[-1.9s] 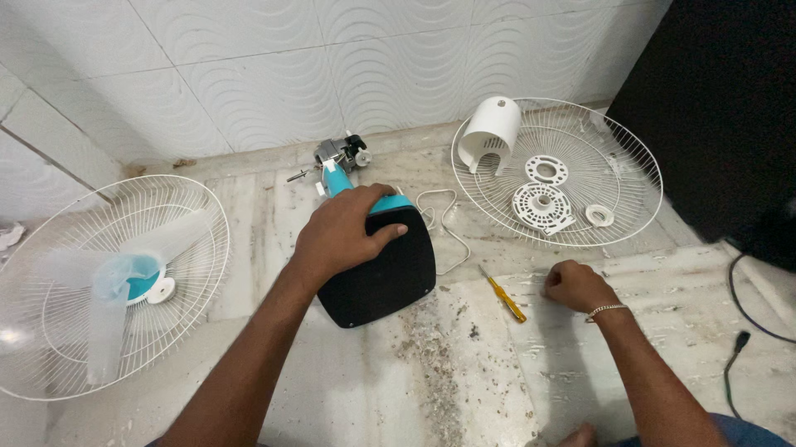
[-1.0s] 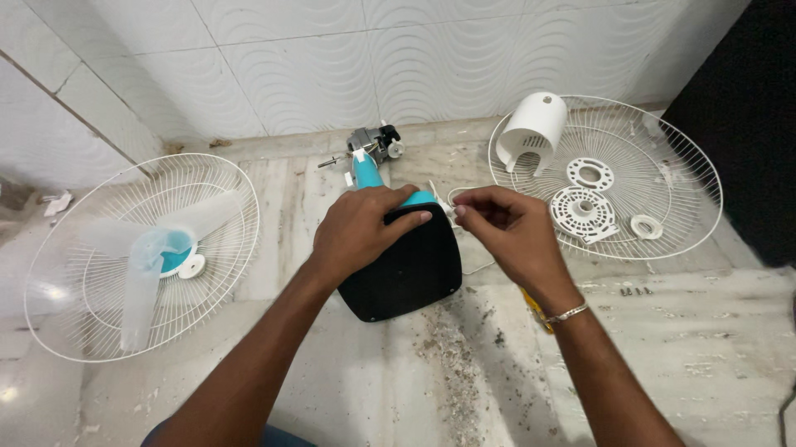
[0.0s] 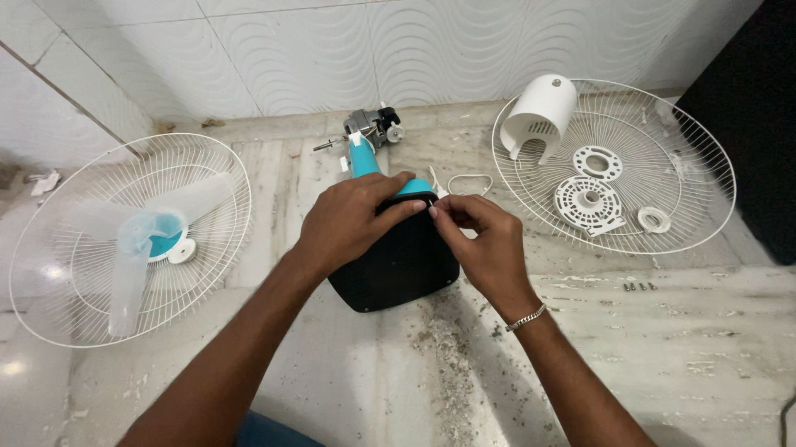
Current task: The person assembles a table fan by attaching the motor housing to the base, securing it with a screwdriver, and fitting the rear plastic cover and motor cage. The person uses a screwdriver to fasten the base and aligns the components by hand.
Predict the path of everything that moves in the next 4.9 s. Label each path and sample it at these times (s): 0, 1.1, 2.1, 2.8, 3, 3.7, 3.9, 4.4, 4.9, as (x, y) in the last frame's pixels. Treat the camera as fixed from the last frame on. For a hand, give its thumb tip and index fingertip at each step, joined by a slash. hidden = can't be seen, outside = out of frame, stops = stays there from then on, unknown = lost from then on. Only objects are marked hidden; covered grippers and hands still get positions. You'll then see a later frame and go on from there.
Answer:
yellow screwdriver: (532, 297) (532, 297) (532, 297) (502, 221) (491, 209) (460, 229) (459, 231) (451, 232) (448, 235)
left hand: (419, 205)/(409, 176) (419, 210)/(409, 174) (419, 216)/(405, 174) (422, 218)/(405, 176) (422, 217)/(403, 175) (415, 212)/(388, 175) stops
right hand: (436, 214)/(438, 204) (428, 206)/(438, 204) (529, 213)/(544, 228) (496, 232)/(508, 229) (479, 210)/(497, 195) (455, 224)/(465, 221) (449, 226)/(461, 223) (442, 231)/(454, 225) (459, 222)/(434, 226)

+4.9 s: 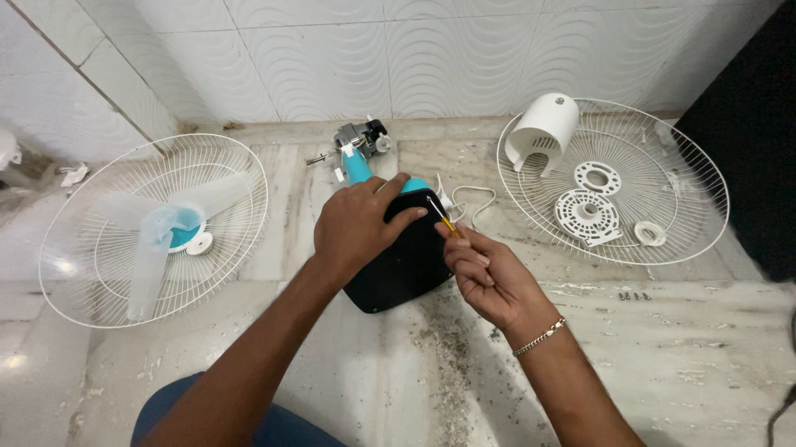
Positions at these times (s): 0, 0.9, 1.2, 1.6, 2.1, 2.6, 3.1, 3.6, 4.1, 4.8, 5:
yellow screwdriver: (454, 232) (460, 228) (461, 226) (460, 226) (455, 225) (449, 233) (487, 196) (459, 222) (459, 221) (457, 225) (446, 223)
right hand: (464, 222)/(441, 225) (450, 226)/(456, 220) (453, 225)/(457, 218) (451, 226)/(456, 218) (446, 229)/(452, 217) (458, 222)/(439, 232) (490, 200)/(477, 210) (450, 228)/(458, 212) (451, 225)/(458, 212) (450, 230)/(452, 212) (442, 230)/(448, 220)

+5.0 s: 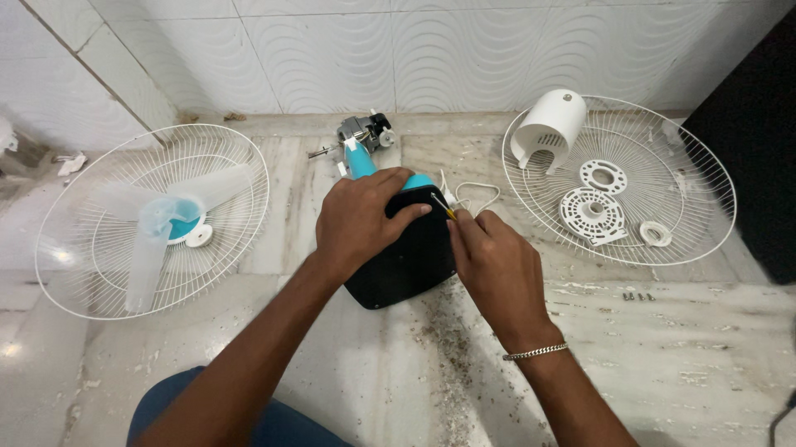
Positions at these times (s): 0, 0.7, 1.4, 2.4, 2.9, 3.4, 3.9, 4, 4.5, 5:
yellow screwdriver: (455, 220) (461, 215) (470, 219) (468, 223) (461, 222) (457, 226) (477, 214) (472, 220) (461, 219) (452, 218)
right hand: (450, 227)/(457, 217) (473, 207)/(452, 219) (462, 225)/(464, 208) (460, 228)/(462, 209) (455, 225)/(457, 211) (468, 216)/(447, 225) (473, 216)/(473, 206) (467, 224)/(467, 212) (457, 225)/(461, 212) (453, 219)/(447, 228)

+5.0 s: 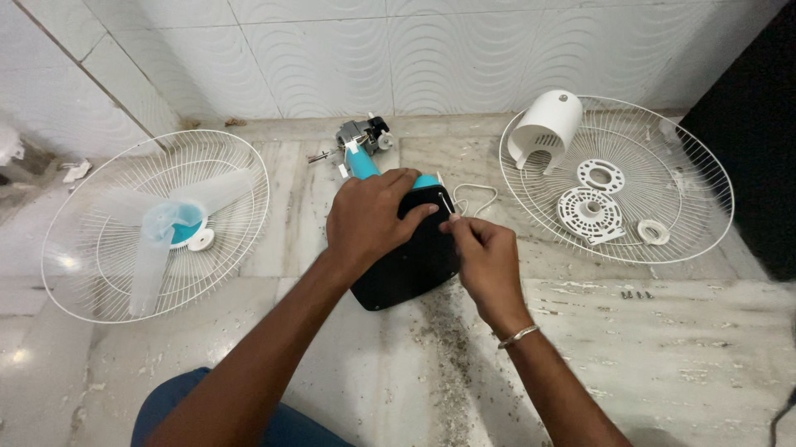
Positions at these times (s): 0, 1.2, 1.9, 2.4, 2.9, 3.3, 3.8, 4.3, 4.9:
yellow screwdriver: (454, 220) (471, 221) (453, 220) (451, 234) (466, 210) (487, 196) (490, 204) (467, 224) (464, 225)
right hand: (455, 220)/(449, 230) (467, 224)/(469, 212) (454, 219)/(449, 227) (459, 220)/(438, 227) (463, 218)/(453, 209) (479, 208)/(486, 190) (481, 209)/(490, 194) (463, 227)/(469, 221) (460, 227)/(468, 224)

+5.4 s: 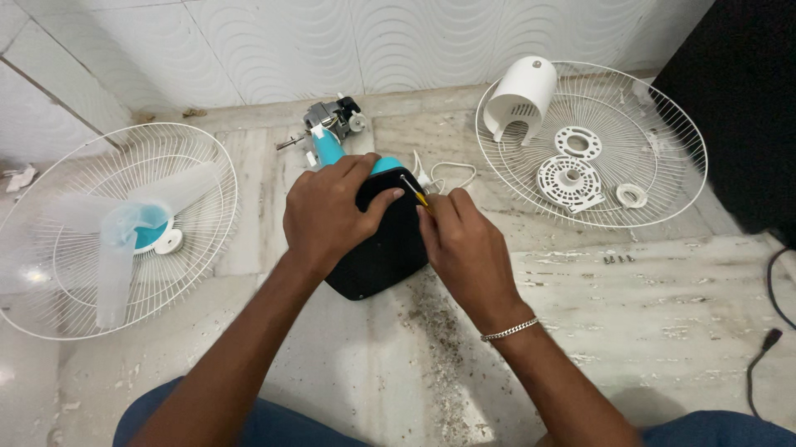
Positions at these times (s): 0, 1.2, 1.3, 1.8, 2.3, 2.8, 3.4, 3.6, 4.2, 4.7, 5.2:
yellow screwdriver: (425, 204) (442, 202) (443, 202) (441, 204) (437, 201) (423, 202) (448, 180) (440, 201) (429, 202) (415, 200) (419, 208)
right hand: (422, 213)/(429, 204) (437, 206)/(438, 191) (435, 207)/(436, 191) (434, 208)/(434, 193) (430, 206)/(431, 188) (425, 199)/(414, 218) (453, 184)/(447, 186) (429, 203)/(433, 188) (425, 211)/(426, 193) (416, 199)/(412, 211) (430, 198)/(412, 208)

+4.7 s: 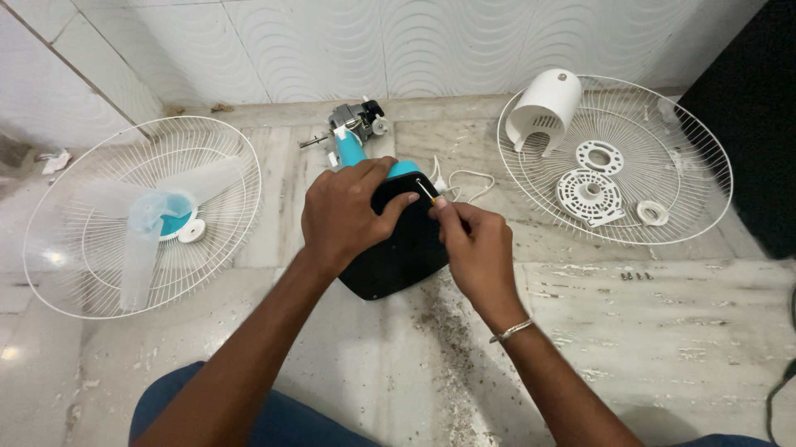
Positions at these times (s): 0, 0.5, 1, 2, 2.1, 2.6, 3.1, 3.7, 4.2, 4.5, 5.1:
turquoise fan body with black base and motor: (388, 220) (389, 218) (388, 219) (397, 213) (395, 219) (393, 214) (398, 216) (397, 225) (396, 230) (405, 228) (384, 231)
yellow screwdriver: (438, 204) (441, 211) (524, 177) (590, 311) (589, 322) hidden hidden hidden hidden hidden (534, 322)
left hand: (414, 197)/(393, 164) (413, 196)/(392, 163) (416, 196)/(393, 164) (359, 267)/(312, 218) (369, 272)/(326, 220) (347, 217)/(299, 169) (390, 158)/(384, 178) (379, 169)/(373, 190) (351, 163)/(369, 170) (332, 208)/(349, 197) (319, 244)/(323, 231)
right hand: (439, 202)/(433, 214) (453, 202)/(433, 211) (532, 162)/(499, 178) (580, 307)/(587, 301) (579, 311)/(588, 305) (517, 274)/(526, 262) (516, 272)/(524, 261) (515, 273)/(523, 263) (515, 271)/(520, 261) (514, 269)/(520, 257) (409, 309)/(450, 236)

